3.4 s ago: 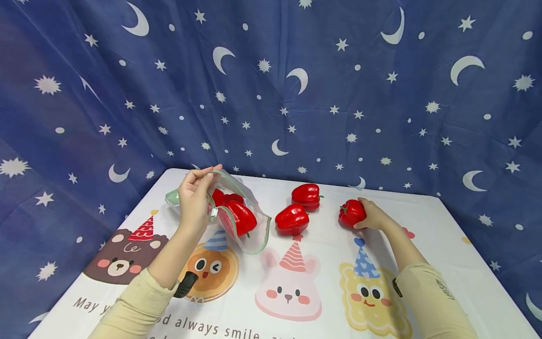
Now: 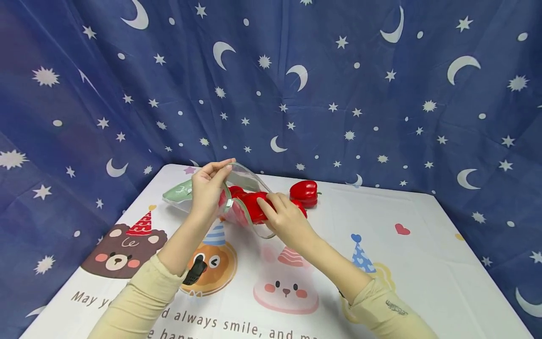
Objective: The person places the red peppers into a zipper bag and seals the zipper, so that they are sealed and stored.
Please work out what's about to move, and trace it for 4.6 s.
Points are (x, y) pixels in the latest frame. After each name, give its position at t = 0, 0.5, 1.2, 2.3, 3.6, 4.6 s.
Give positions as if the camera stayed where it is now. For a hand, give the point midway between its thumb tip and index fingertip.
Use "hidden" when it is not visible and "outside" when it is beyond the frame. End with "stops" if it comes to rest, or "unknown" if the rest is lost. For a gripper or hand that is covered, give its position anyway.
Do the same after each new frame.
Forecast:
clear zipper bag with green monster print: (224, 195) (202, 193) (218, 194) stops
red bell pepper: (256, 206) (248, 200) (245, 211) stops
red bell pepper: (297, 208) (297, 208) (297, 208) (291, 214) (297, 207) (300, 191)
left hand: (232, 163) (239, 165) (227, 165) (224, 179) (227, 178) (226, 174)
right hand: (261, 209) (251, 201) (282, 205) (294, 211) (303, 207) (305, 193)

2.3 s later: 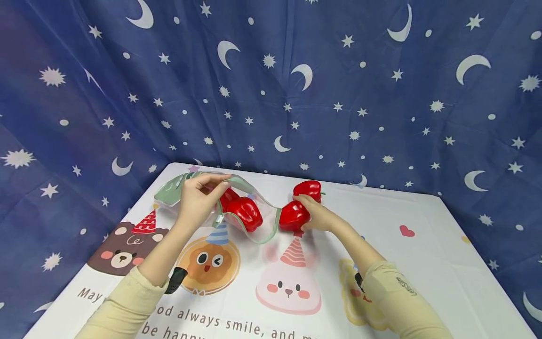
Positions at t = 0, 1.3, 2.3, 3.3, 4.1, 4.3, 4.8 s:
clear zipper bag with green monster print: (220, 202) (224, 199) (223, 198) (215, 192) (201, 193) stops
red bell pepper: (294, 216) (300, 208) (303, 193) (262, 208) (250, 205) (248, 205) (246, 203)
left hand: (228, 179) (231, 179) (230, 174) (232, 175) (237, 177) stops
right hand: (297, 211) (307, 208) (309, 194) (270, 208) (254, 207) (253, 206) (248, 204)

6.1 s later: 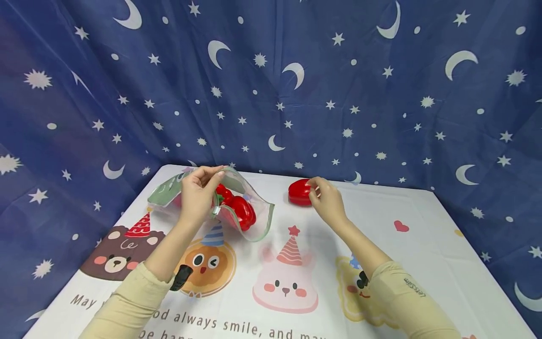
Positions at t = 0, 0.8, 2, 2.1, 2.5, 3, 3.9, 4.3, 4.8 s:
red bell pepper: (301, 192) (302, 192) (306, 195) (304, 196) (301, 201) (286, 221) (277, 209) (263, 226) (256, 238)
left hand: (223, 171) (229, 217) (239, 219) (237, 217) (236, 216) (235, 207) (246, 188) (245, 194) (246, 200)
right hand: (310, 187) (311, 190) (311, 193) (309, 193) (308, 199) (292, 220) (281, 211) (264, 225) (263, 233)

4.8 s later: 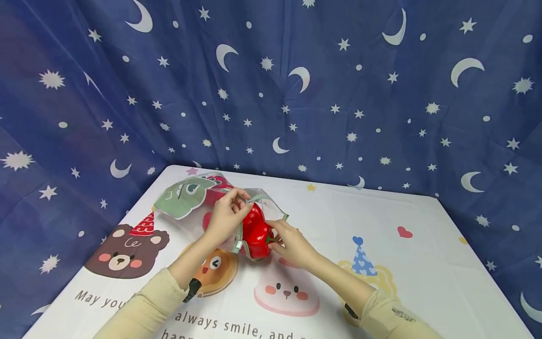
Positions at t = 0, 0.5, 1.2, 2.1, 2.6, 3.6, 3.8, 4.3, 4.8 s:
clear zipper bag with green monster print: (215, 203) (216, 203) (214, 203) (224, 215) (226, 217) (223, 208) stops
red bell pepper: (259, 239) (260, 241) (252, 221) hidden hidden hidden hidden hidden hidden
left hand: (250, 202) (252, 204) (254, 202) (260, 238) (257, 246) (260, 232) (254, 244) (242, 268) (242, 256)
right hand: (266, 234) (268, 236) (245, 227) (292, 248) (297, 241) (292, 238) (284, 237) (272, 240) (256, 250)

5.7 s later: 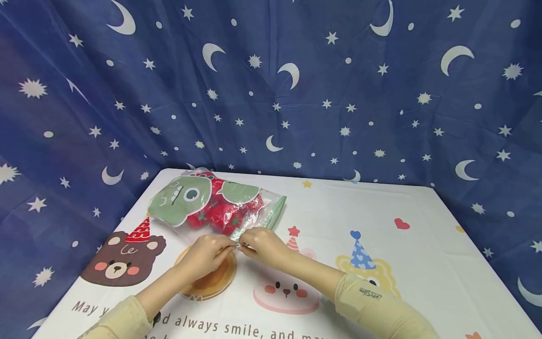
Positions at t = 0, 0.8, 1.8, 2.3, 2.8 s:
left hand: (235, 247) (229, 251) (227, 256) (227, 261) (227, 268)
right hand: (239, 247) (259, 236) (270, 226) (278, 215) (286, 203)

